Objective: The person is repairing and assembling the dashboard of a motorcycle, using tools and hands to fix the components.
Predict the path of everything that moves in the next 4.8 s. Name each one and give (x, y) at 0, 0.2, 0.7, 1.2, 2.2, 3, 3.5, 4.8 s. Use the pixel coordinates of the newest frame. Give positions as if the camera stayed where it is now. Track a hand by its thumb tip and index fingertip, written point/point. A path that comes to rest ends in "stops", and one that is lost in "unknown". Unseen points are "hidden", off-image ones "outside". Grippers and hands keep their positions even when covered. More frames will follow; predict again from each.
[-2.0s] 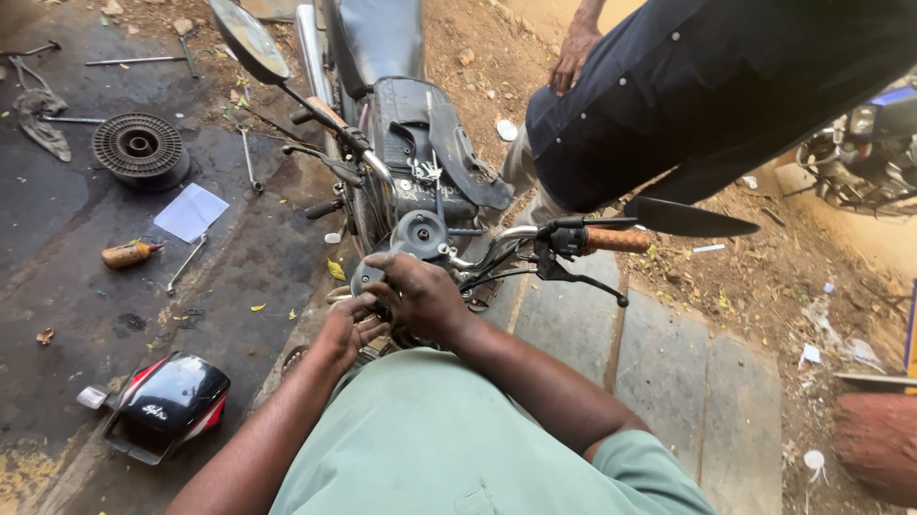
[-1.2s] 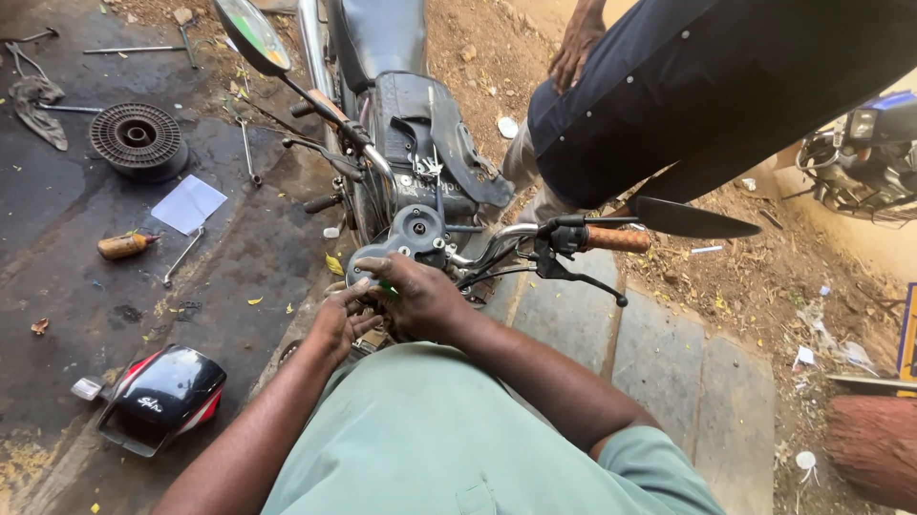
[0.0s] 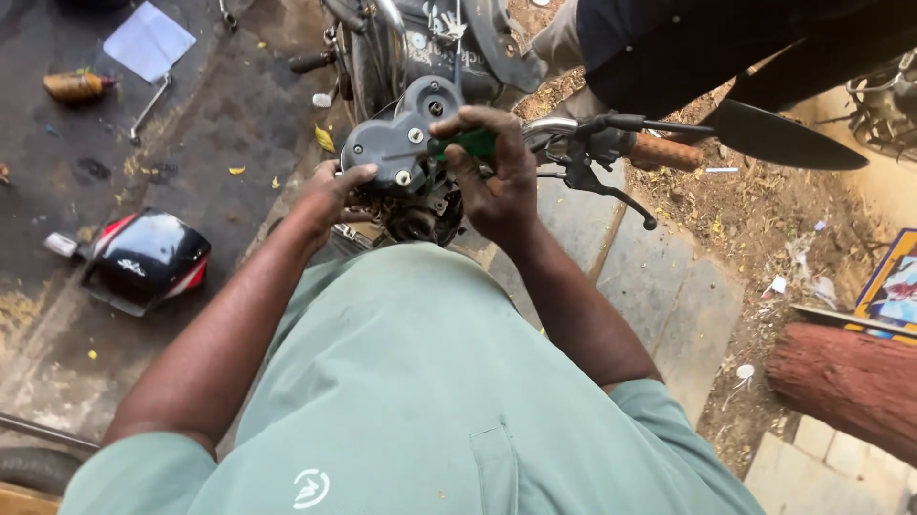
twin-dial motorcycle instrument cluster: (403, 140) (399, 145) (394, 148) (413, 126) (414, 126) (401, 148) stops
green-handled screwdriver: (458, 145) (424, 142) (406, 141) (391, 160) (372, 144) (495, 67) (482, 73) (457, 53)
left hand: (371, 168)/(357, 165) (376, 168)/(366, 167) (381, 172)/(371, 168) (378, 176)/(366, 169) (379, 181)/(374, 173) (379, 172)/(370, 171) (379, 178)/(371, 177) (375, 174)/(367, 170)
right hand: (443, 151)/(452, 119) (415, 147)/(421, 115) (398, 151)/(399, 117) (375, 176)/(348, 143) (364, 155)/(355, 119) (485, 66)/(504, 30) (469, 76)/(486, 39) (435, 47)/(462, 8)

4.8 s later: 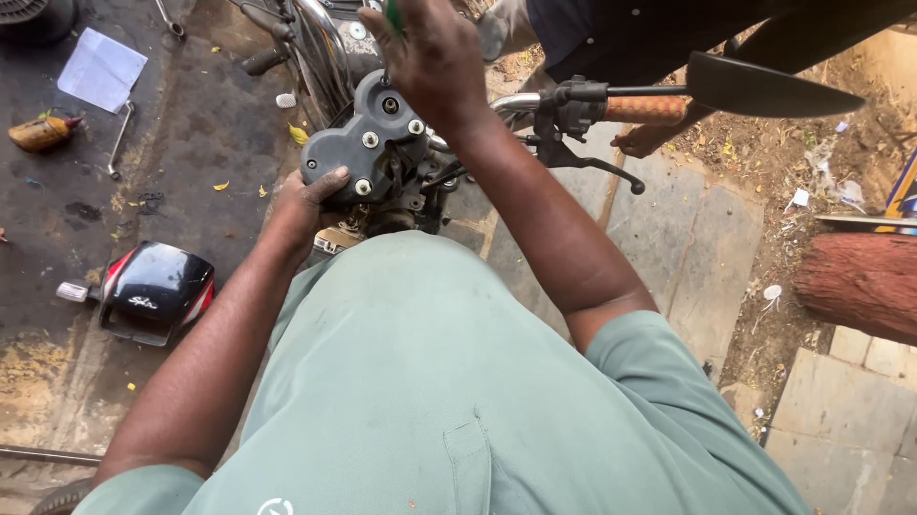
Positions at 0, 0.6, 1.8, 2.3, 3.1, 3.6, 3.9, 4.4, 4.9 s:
twin-dial motorcycle instrument cluster: (365, 140) (371, 141) (363, 152) (366, 154) (376, 165) (413, 199) (411, 179) (403, 181) (385, 213)
green-handled screwdriver: (393, 21) hidden (477, 84) (470, 87) (508, 97) (508, 227) (496, 219) (485, 244) (473, 240)
left hand: (343, 171)/(336, 165) (341, 169)/(344, 163) (341, 180)/(341, 178) (343, 184)/(342, 180) (357, 204)/(330, 173) (372, 220)/(353, 148) (342, 177)/(358, 135) (330, 179)/(329, 141) (338, 189)/(339, 173)
right hand: (367, 21)/outside (390, 17)/outside (460, 87)/(468, 58) (461, 83)/(456, 61) (486, 98)/(486, 91) (518, 179)/(475, 168) (480, 204)/(472, 185) (473, 189)/(472, 173) (438, 247)/(453, 193)

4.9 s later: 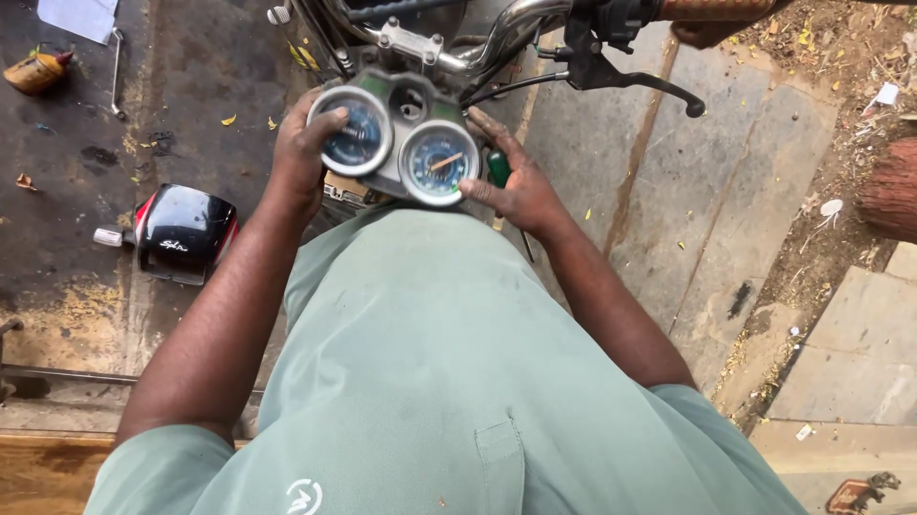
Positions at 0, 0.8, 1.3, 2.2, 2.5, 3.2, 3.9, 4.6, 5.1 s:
twin-dial motorcycle instrument cluster: (397, 143) (339, 108) (336, 91) (350, 110) (360, 108) (383, 114) stops
green-handled screwdriver: (500, 175) (444, 147) (415, 132) hidden hidden (470, 157) (471, 153) (473, 146) (466, 143)
left hand: (339, 116)/(341, 93) (255, 83)/(287, 84) (257, 63)/(287, 70) (283, 88)/(311, 98) (283, 72)/(308, 77) (308, 68)/(319, 82) (308, 67)/(305, 79) (315, 59)/(325, 72) (354, 37)/(362, 48)
right hand: (459, 185)/(476, 115) (424, 159)/(420, 108) (401, 136)/(402, 115) (400, 119)/(401, 111) (421, 141)/(414, 121) (425, 189)/(447, 107) (427, 188)/(442, 108) (434, 173)/(453, 93) (425, 175)/(441, 93)

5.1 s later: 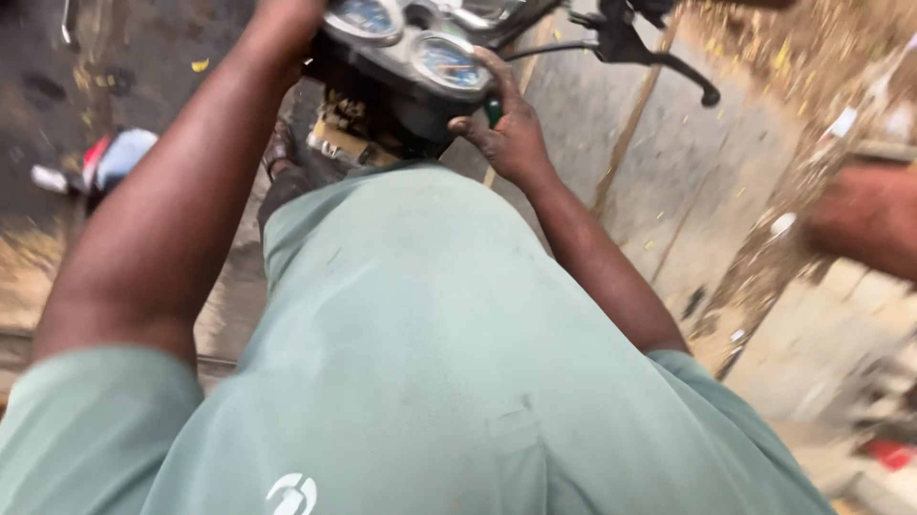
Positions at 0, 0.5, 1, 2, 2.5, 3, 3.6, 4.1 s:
twin-dial motorcycle instrument cluster: (405, 66) (438, 39) (441, 44) (424, 56) (416, 51) (425, 59) (420, 73) (415, 48)
green-handled screwdriver: (494, 110) (529, 102) (530, 112) (516, 112) (508, 106) (512, 122) (506, 119) (498, 146)
left hand: outside outside outside outside outside outside outside/(350, 5) (423, 45)/outside
right hand: (446, 139)/(476, 54) (489, 115)/(521, 38) (484, 121)/(522, 46) (468, 137)/(499, 50) (459, 138)/(487, 48) (470, 144)/(501, 52) (465, 144)/(493, 55) (472, 137)/(484, 118)

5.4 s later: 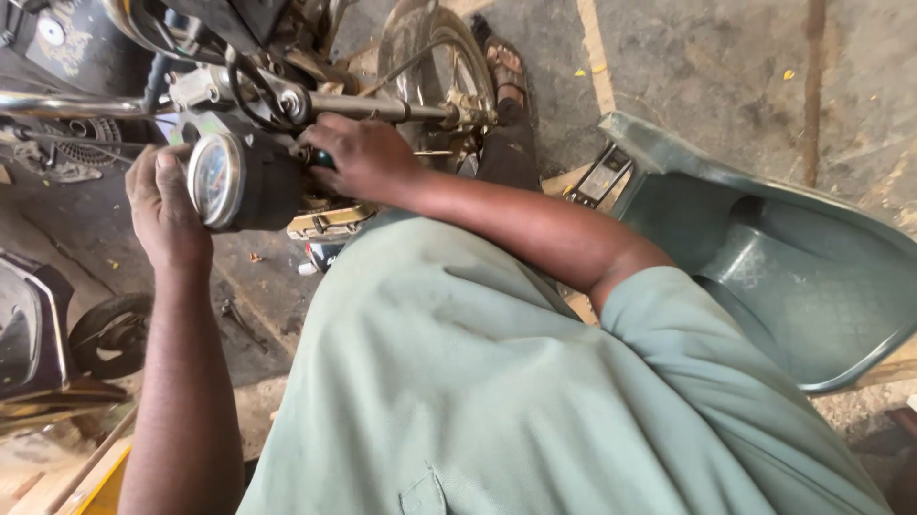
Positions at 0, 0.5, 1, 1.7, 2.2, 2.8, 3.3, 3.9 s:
twin-dial motorcycle instrument cluster: (236, 175) (252, 168) (267, 149) (283, 165) (287, 167) (287, 162) (303, 155) (344, 158)
green-handled screwdriver: (324, 160) (334, 145) (344, 152) (364, 166) (359, 166) (363, 154) (183, 33) hidden
left hand: (164, 160)/(186, 152) (217, 167)/(195, 151) (235, 150)/(198, 114) (251, 158)/(235, 135) (250, 154)/(234, 128) (249, 158)/(237, 133) (247, 155)/(229, 129) (286, 153)/(272, 130)
right hand: (313, 175)/(307, 141) (329, 160)/(319, 138) (320, 223)/(277, 154) (342, 215)/(306, 141) (344, 219)/(303, 141) (346, 211)/(313, 132) (189, 84)/(163, 32) outside

